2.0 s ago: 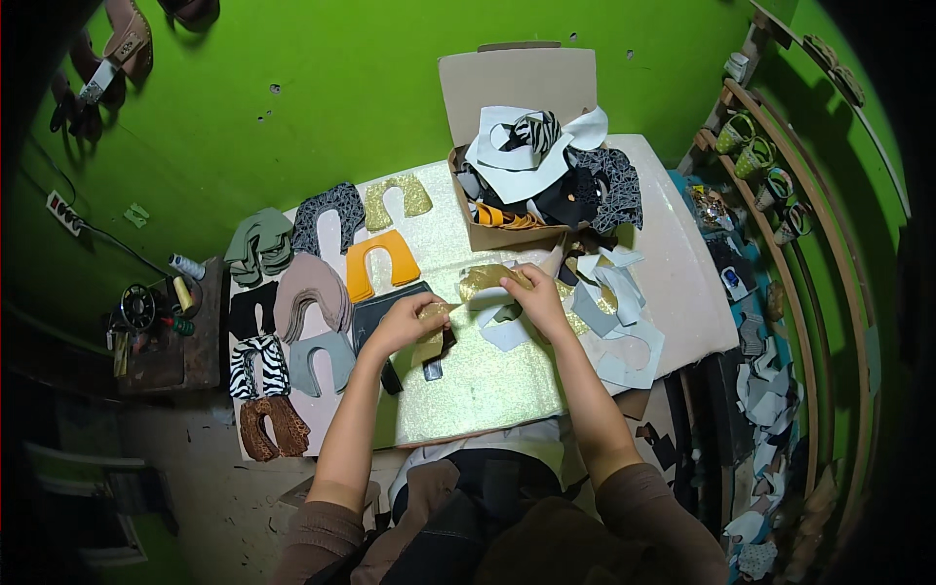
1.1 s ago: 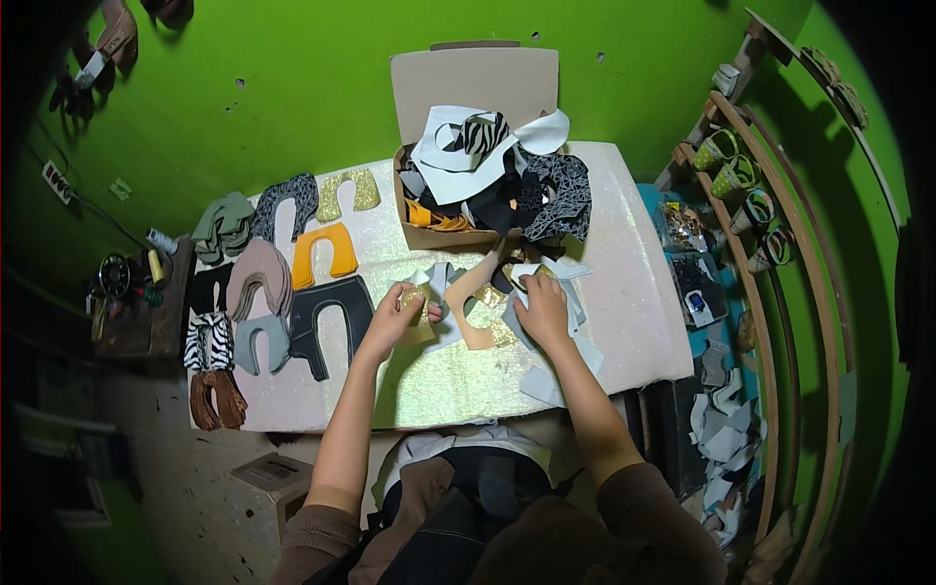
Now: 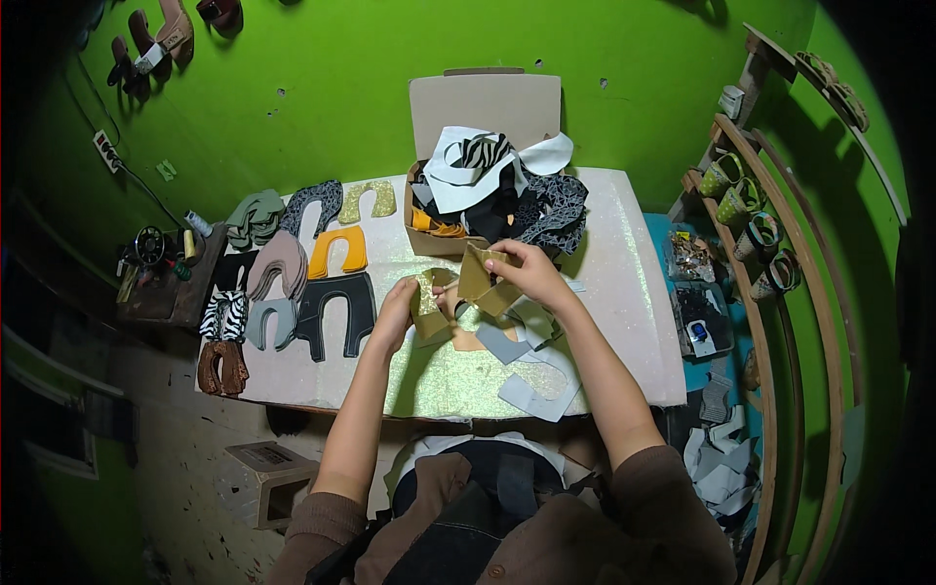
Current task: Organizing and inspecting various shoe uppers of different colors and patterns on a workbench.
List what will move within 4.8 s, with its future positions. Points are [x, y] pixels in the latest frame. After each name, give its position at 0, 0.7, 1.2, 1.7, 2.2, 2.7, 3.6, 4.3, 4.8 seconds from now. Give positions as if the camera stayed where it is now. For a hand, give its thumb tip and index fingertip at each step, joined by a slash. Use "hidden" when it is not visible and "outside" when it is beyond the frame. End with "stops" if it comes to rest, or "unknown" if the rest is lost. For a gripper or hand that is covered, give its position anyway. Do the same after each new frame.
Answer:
gold glitter shoe upper: [430, 303] [416, 316] [365, 294] [368, 274] [367, 233] [369, 199] hidden hidden hidden
gold glitter shoe upper: [484, 282] [451, 312] [389, 278] [367, 272] [363, 229] [363, 194] hidden hidden hidden
orange shoe upper with tan backing: [459, 314] [459, 314] [459, 314] [459, 314] [459, 314] [459, 314] [459, 314] [474, 287] [439, 299]
left hand: [411, 280]/[428, 281] [426, 290]/[431, 290] [355, 258]/[364, 257] [336, 281]/[349, 276] [341, 244]/[348, 242] [349, 210]/[355, 209] [389, 289]/[392, 281] [469, 298]/[465, 281] [432, 299]/[426, 291]
right hand: [488, 263]/[488, 257] [440, 292]/[442, 279] [412, 279]/[398, 275] [389, 271]/[380, 270] [385, 248]/[389, 241] [385, 206]/[394, 200] [397, 299]/[403, 301] [500, 320]/[500, 316] [489, 315]/[488, 307]

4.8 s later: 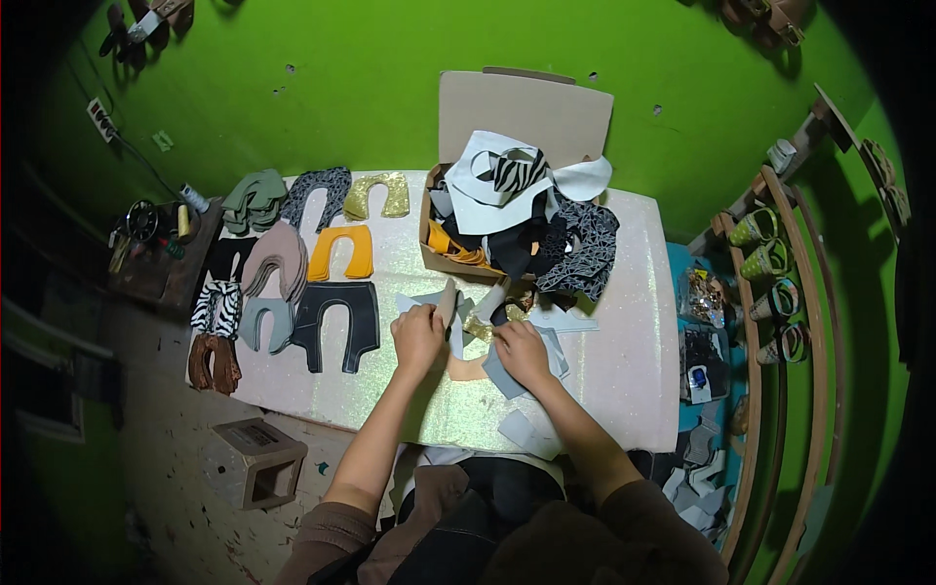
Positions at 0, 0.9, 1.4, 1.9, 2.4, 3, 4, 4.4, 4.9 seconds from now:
gold glitter shoe upper: [481, 328] [463, 319] [448, 325] [389, 339] [353, 312] [370, 278] [386, 198] stops
orange shoe upper with tan backing: [448, 319] [466, 299] stops
left hand: [441, 320]/[435, 309] [468, 337]/[452, 296] [454, 357]/[443, 310] [387, 328]/[389, 335] [331, 295]/[338, 301] [342, 283]/[351, 277] [364, 214]/[356, 202] [363, 226]/[363, 210] [359, 208]/[360, 196]
right hand: [498, 342]/[498, 332] [473, 314]/[466, 316] [452, 308]/[448, 311] [398, 333]/[392, 305] [375, 328]/[374, 317] [396, 279]/[393, 270] [411, 203]/[427, 192] [408, 208]/[420, 202] [418, 198]/[430, 188]

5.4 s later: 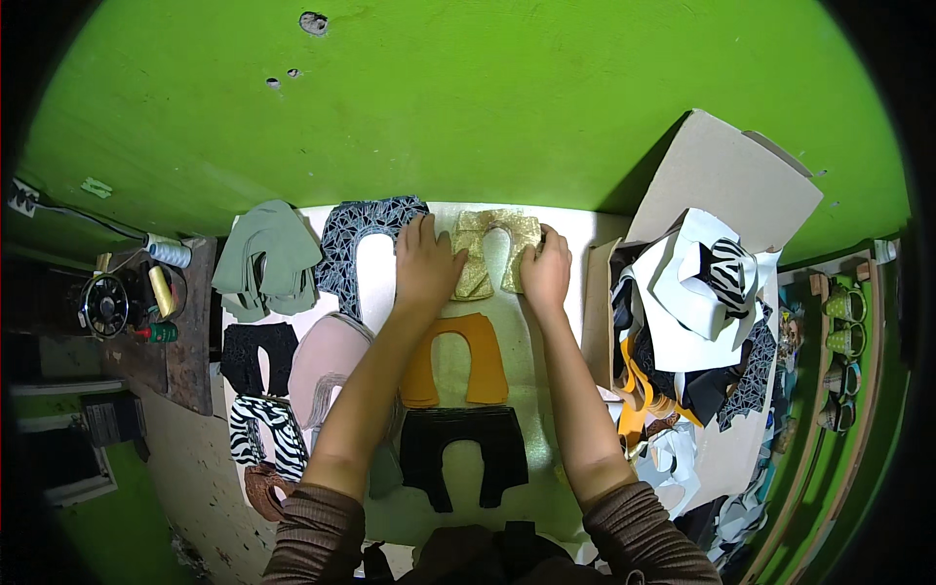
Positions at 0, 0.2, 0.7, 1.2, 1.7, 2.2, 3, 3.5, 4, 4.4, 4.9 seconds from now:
gold glitter shoe upper: [589, 477] [589, 477] [589, 477] [589, 477] [589, 477] [589, 477] [589, 477] [589, 477] [608, 473] [615, 480] [591, 517]
gold glitter shoe upper: hidden hidden hidden hidden hidden hidden hidden [620, 485] [620, 485] [639, 479] [636, 504]
left hand: [459, 254]/[445, 241] [467, 249]/[443, 237] [450, 238]/[436, 231] [480, 241]/[485, 213] [465, 263]/[464, 244] [455, 220]/[439, 202] [471, 256]/[466, 225] [524, 442]/[528, 429] [585, 464]/[604, 445] [610, 481]/[612, 472] [576, 511]/[570, 504]
right hand: [533, 247]/[545, 226] [533, 255]/[544, 231] [529, 242]/[537, 216] [531, 236]/[525, 224] [540, 235]/[543, 215] [528, 241]/[536, 218] [490, 257]/[497, 228] [545, 439]/[540, 426] [616, 465]/[626, 446] [635, 481]/[638, 470] [645, 472]/[642, 459]

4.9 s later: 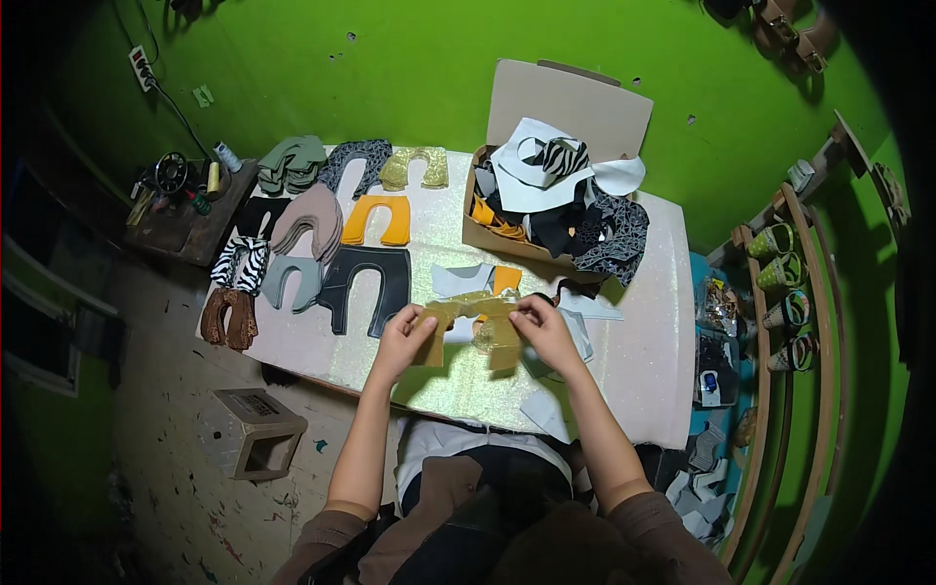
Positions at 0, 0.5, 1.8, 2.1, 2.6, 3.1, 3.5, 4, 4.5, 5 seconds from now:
gold glitter shoe upper: [446, 319] [386, 304] [336, 271] [345, 239] [352, 216] [345, 228] [339, 235] [351, 236] [364, 234] [408, 198]
gold glitter shoe upper: [494, 325] [476, 312] [337, 268] [347, 243] [355, 219] [346, 231] [341, 235] [356, 237] [366, 234] [409, 198]
left hand: [436, 320]/[436, 322] [379, 286]/[391, 279] [348, 258]/[358, 263] [344, 227]/[351, 235] [338, 205]/[348, 207] [335, 212]/[331, 218] [335, 217]/[344, 217] [321, 205]/[347, 199] [336, 224]/[352, 221] [381, 209]/[387, 208]
right hand: [513, 315]/[514, 311] [494, 294]/[504, 286] [377, 273]/[375, 240] [365, 264]/[366, 241] [371, 247]/[382, 244] [363, 261]/[369, 253] [349, 266]/[357, 260] [376, 231]/[389, 222] [383, 243]/[384, 238] [433, 203]/[440, 199]

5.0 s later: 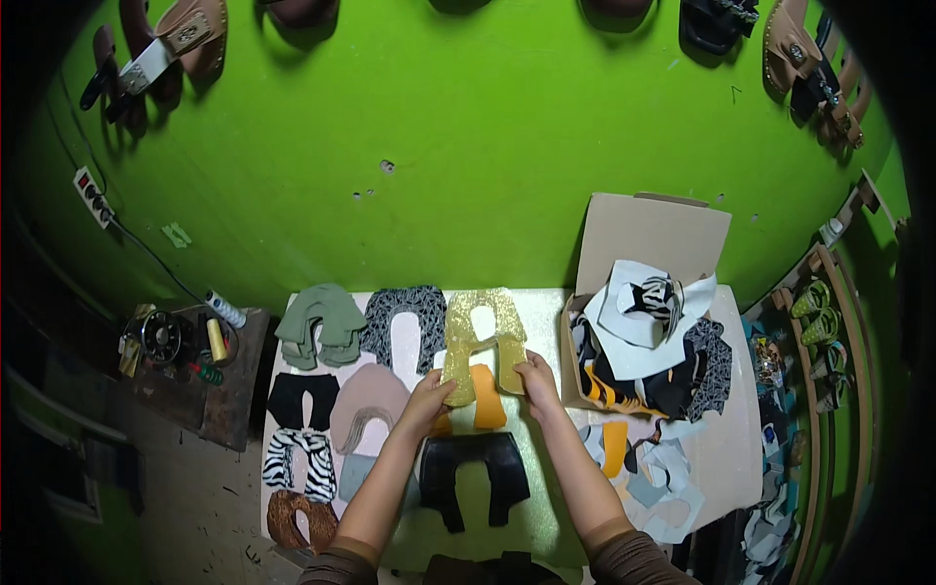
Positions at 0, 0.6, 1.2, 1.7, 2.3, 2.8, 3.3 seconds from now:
gold glitter shoe upper: [483, 361] [482, 311] stops
gold glitter shoe upper: [484, 361] [482, 311] stops
left hand: [455, 380]/[456, 372] [459, 330]/[447, 313] [470, 331]/[463, 309] [492, 447]/[486, 427] [522, 506]/[519, 487] [574, 516]/[575, 491] [605, 505]/[601, 482]
right hand: [514, 364]/[516, 352] [510, 319]/[519, 302] [485, 328]/[499, 303] [502, 447]/[496, 431] [556, 509]/[553, 495] [607, 509]/[617, 478] [645, 463]/[643, 446]

